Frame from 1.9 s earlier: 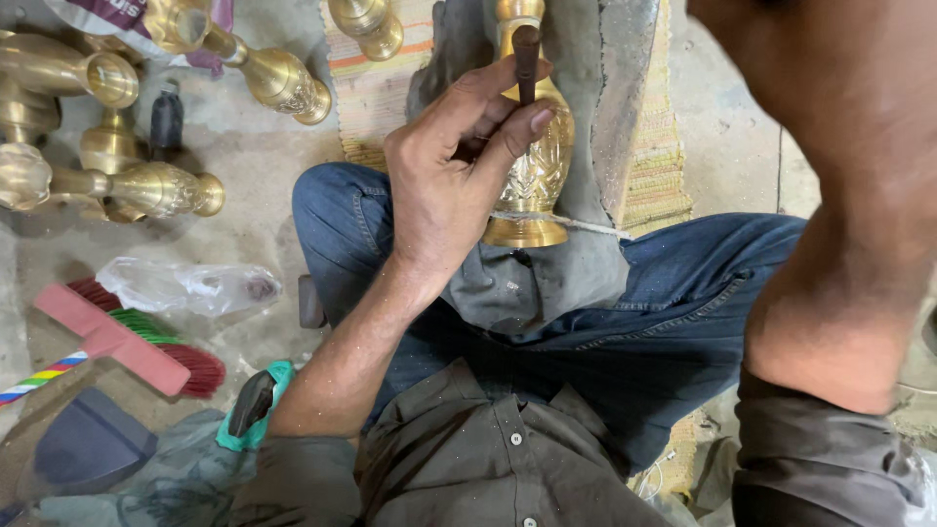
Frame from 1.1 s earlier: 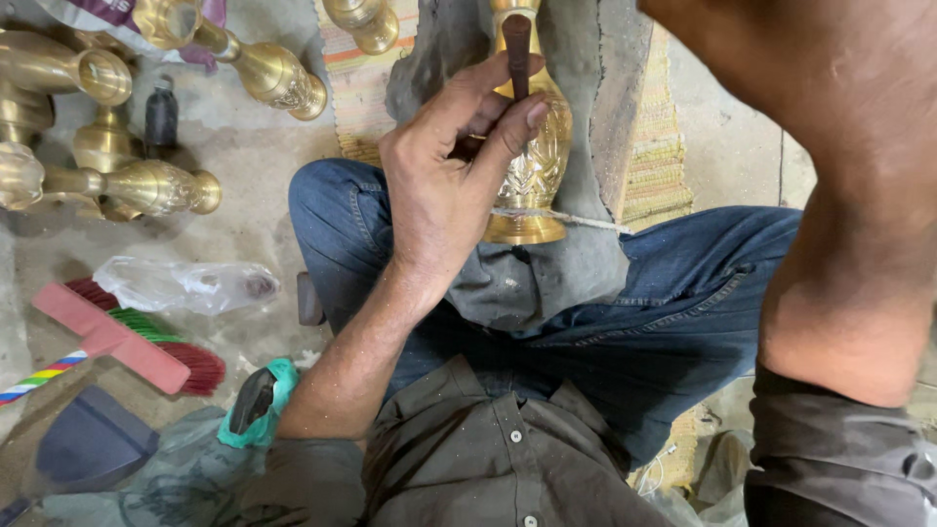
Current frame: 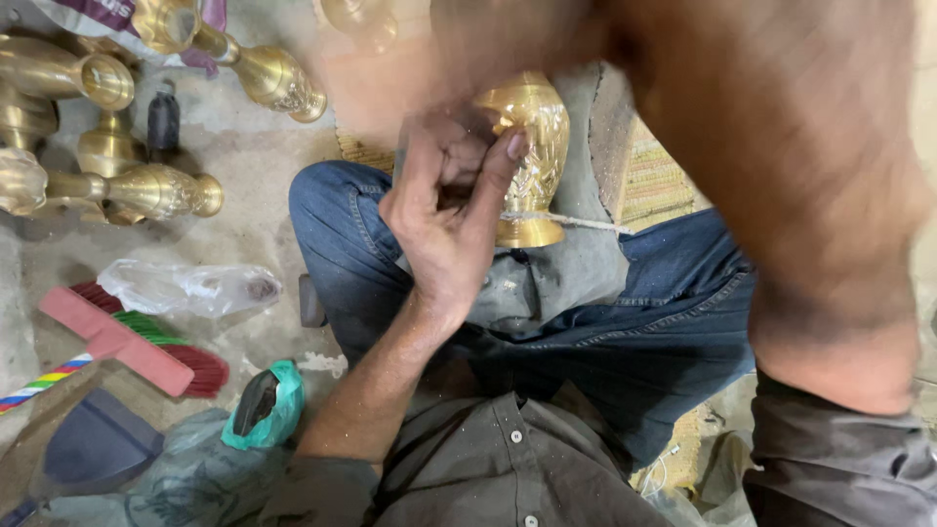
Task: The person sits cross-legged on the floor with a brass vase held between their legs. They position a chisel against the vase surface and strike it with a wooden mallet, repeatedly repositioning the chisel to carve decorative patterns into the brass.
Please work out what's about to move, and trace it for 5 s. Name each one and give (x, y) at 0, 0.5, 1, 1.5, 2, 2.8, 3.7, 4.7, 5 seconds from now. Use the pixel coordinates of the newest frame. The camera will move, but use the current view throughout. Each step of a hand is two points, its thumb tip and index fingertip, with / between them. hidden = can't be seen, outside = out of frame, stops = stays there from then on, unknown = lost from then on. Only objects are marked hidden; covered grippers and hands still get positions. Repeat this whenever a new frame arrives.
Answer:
dark metal chisel: hidden hidden (521, 120) (528, 124) (373, 69) (529, 38) stops
wooden mallet stick: (476, 62) (473, 125) (604, 34) (661, 17) (641, 3) hidden outside outside outside
left hand: (509, 141)/(480, 145) (503, 165)/(478, 164) (538, 153)/(526, 112) (540, 157)/(521, 111) (423, 89)/(407, 42) (541, 64)/(540, 25) (544, 62)/(546, 15) stops
right hand: (658, 83)/(686, 51) (668, 102)/(683, 75) (694, 64)/(725, 21) (703, 62)/(706, 19) (597, 63)/(631, 6) outside (636, 4)/outside (646, 1)/(705, 8) (648, 0)/(707, 10)

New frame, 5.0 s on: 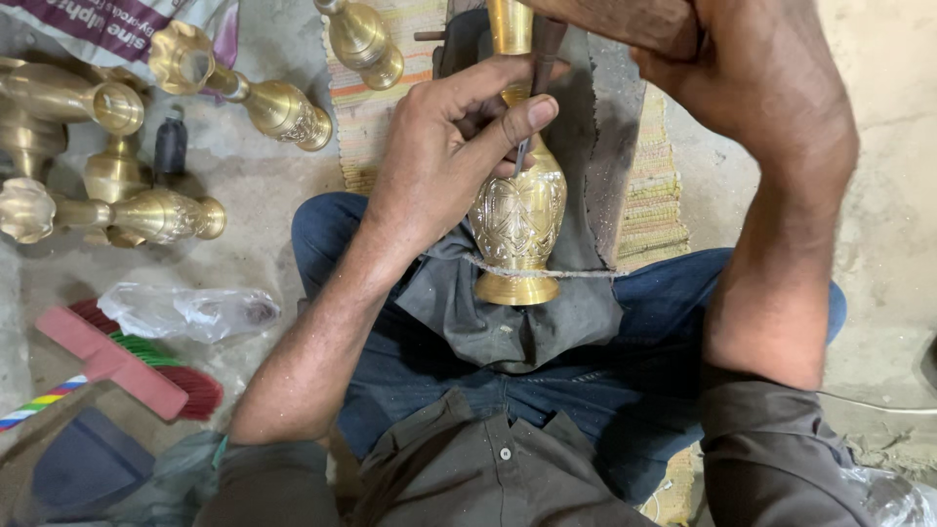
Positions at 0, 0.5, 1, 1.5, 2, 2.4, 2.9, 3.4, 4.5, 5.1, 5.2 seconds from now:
dark metal chisel: (537, 88) (536, 93) (532, 101) (428, 81) (455, 72) (467, 90) (462, 130) (577, 179) (592, 185) stops
wooden mallet stick: (622, 18) (682, 18) (693, 26) (636, 29) (562, 108) (549, 95) (614, 65) (610, 114) (771, 126) (809, 150) (789, 144)
engraved brass vase: (518, 173) (518, 173) (518, 173) (518, 173) (520, 172) (520, 175) (509, 139) stops
left hand: (549, 115)/(554, 65) (548, 118)/(554, 66) (549, 127)/(543, 83) (464, 89)/(454, 56) (458, 97)/(458, 61) (484, 112)/(479, 80) (496, 161)/(480, 125) (559, 217)/(571, 159) (580, 221)/(585, 177) stops
right hand: (647, 46)/(705, 58) (646, 52)/(698, 51) (658, 44)/(695, 53) (593, 105)/(613, 22) (570, 209)/(529, 97) (560, 203)/(526, 99) (572, 139)/(613, 75) (607, 155)/(634, 112) (673, 138)/(697, 142) (687, 135)/(702, 146) (681, 141)/(694, 153)

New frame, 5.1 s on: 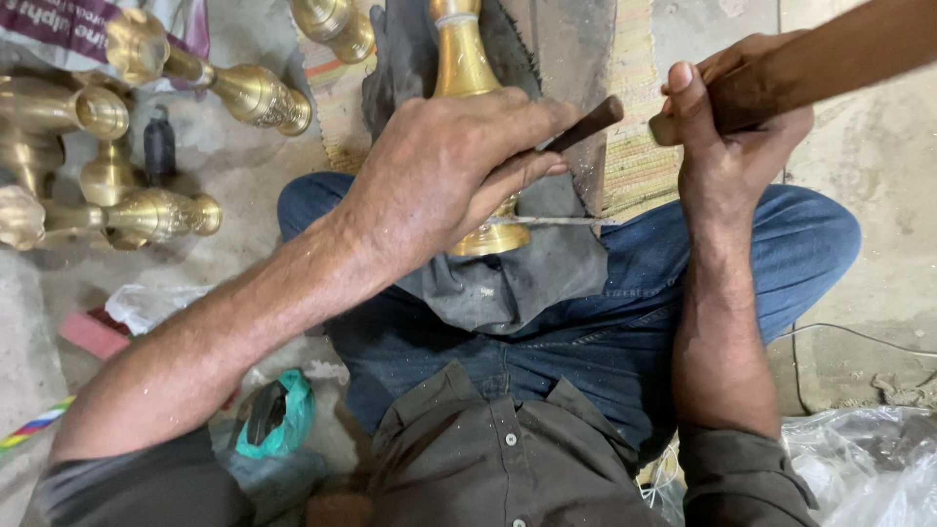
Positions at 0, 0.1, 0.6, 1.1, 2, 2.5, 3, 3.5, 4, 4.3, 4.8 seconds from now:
wooden mallet stick: (813, 66) (791, 64) (672, 122) (718, 104) (816, 77) (793, 70) (709, 89) (755, 68) (780, 70) (764, 66) (655, 98)
right hand: (677, 69)/(695, 79) (672, 77)/(688, 89) (674, 128)/(704, 132) (679, 127)/(708, 128) (704, 107)/(729, 115) (685, 128)/(704, 131) (701, 133)/(706, 119) (685, 114)/(715, 125) (677, 117)/(712, 117) (694, 120)/(716, 117) (677, 131)/(701, 114)

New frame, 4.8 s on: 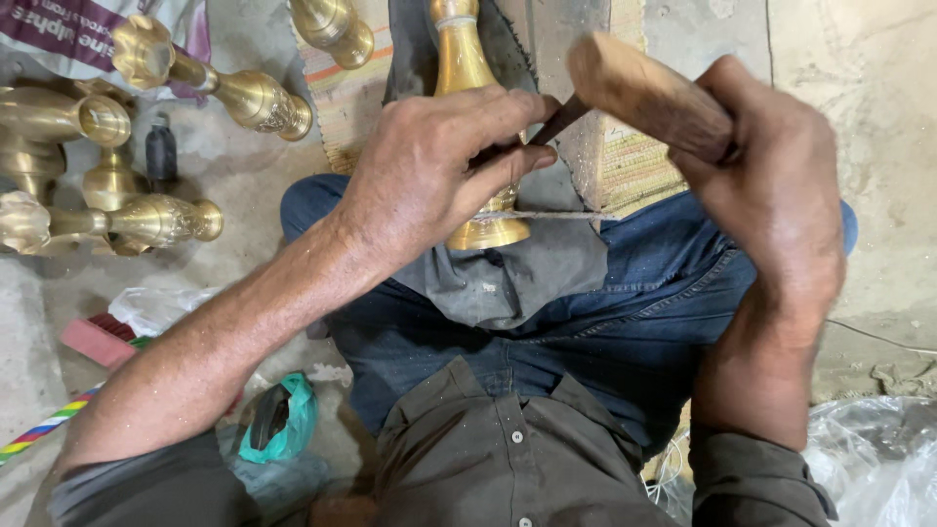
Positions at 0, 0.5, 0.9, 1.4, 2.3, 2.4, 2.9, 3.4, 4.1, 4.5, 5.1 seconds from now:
dark metal chisel: (553, 126) (554, 120) (538, 112) (548, 120) (549, 115) (546, 120) (548, 119) (547, 122) (547, 123) (541, 120) (537, 120)
wooden mallet stick: (649, 97) (723, 66) (728, 67) (740, 67) (749, 60) (638, 79) (720, 62) (750, 60) (753, 61) (639, 71) (634, 68)
right hand: (671, 129)/(693, 112) (677, 106)/(706, 99) (674, 116)/(702, 94) (680, 104)/(707, 108) (673, 99)/(706, 87) (671, 101)/(710, 102) (676, 97)/(704, 109) (669, 100)/(696, 111) (677, 99)/(703, 107) (679, 88)/(706, 98) (682, 105)/(715, 84)

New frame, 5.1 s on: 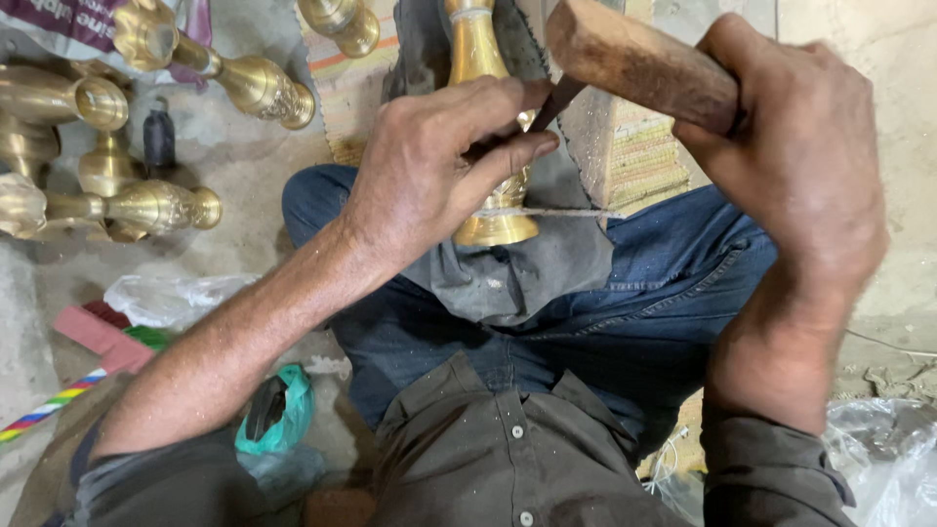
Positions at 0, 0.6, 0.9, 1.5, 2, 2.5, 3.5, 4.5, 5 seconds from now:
dark metal chisel: (548, 114) (543, 109) (546, 106) (534, 107) (515, 108) (512, 99) (497, 116) (481, 126) (483, 138)
wooden mallet stick: (644, 64) (638, 51) (665, 29) (613, 36) (580, 36) (601, 5) hidden (487, 35) (514, 62)
left hand: (547, 151)/(545, 99) (545, 148)/(543, 94) (545, 149)/(543, 88) (536, 144)/(530, 94) (530, 144)/(519, 94) (526, 144)/(510, 94) (516, 142)/(489, 111) (505, 152)/(480, 122) (504, 156)/(470, 121)
right hand: (690, 104)/(725, 83) (685, 65)/(727, 63) (701, 55)/(739, 60) (707, 44)/(735, 47) (714, 39)/(733, 42) (730, 36)/(736, 44) unknown

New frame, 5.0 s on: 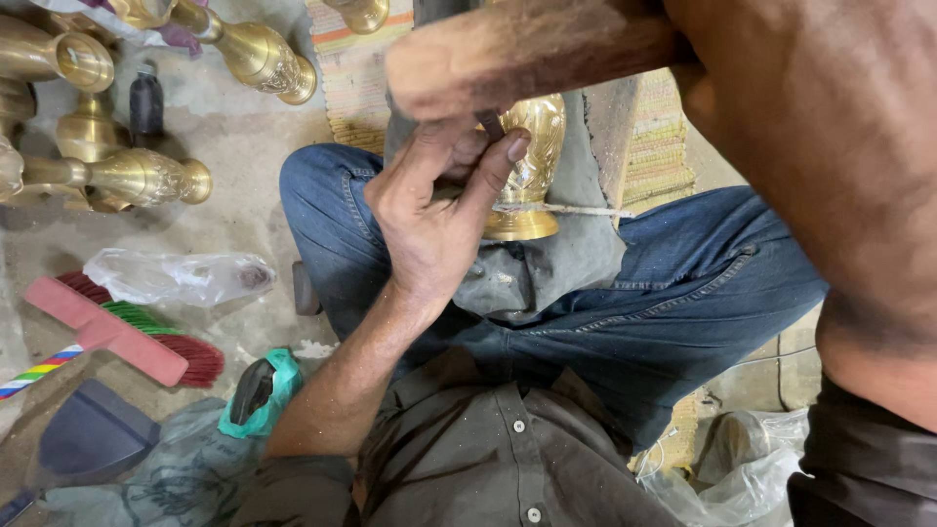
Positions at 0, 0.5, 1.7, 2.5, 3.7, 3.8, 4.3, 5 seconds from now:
dark metal chisel: (493, 127) (489, 132) (480, 127) (478, 131) (472, 142) (467, 141) (439, 142) (429, 145)
wooden mallet stick: (534, 51) (514, 65) (438, 44) (449, 50) (456, 82) (462, 74) (397, 67) (356, 39)
left hand: (513, 148)/(482, 110) (509, 147)/(486, 112) (506, 149)/(483, 111) (505, 159)/(480, 128) (498, 155)/(474, 143) (494, 155)/(471, 144) (466, 150)/(447, 161) (456, 154)/(439, 139)
right hand: (685, 32)/(695, 36) (673, 36)/(684, 40) (656, 55)/(671, 48) (639, 53)/(666, 33) (647, 63)/(636, 24) (647, 55)/(625, 10) (595, 13)/outside (543, 43)/outside

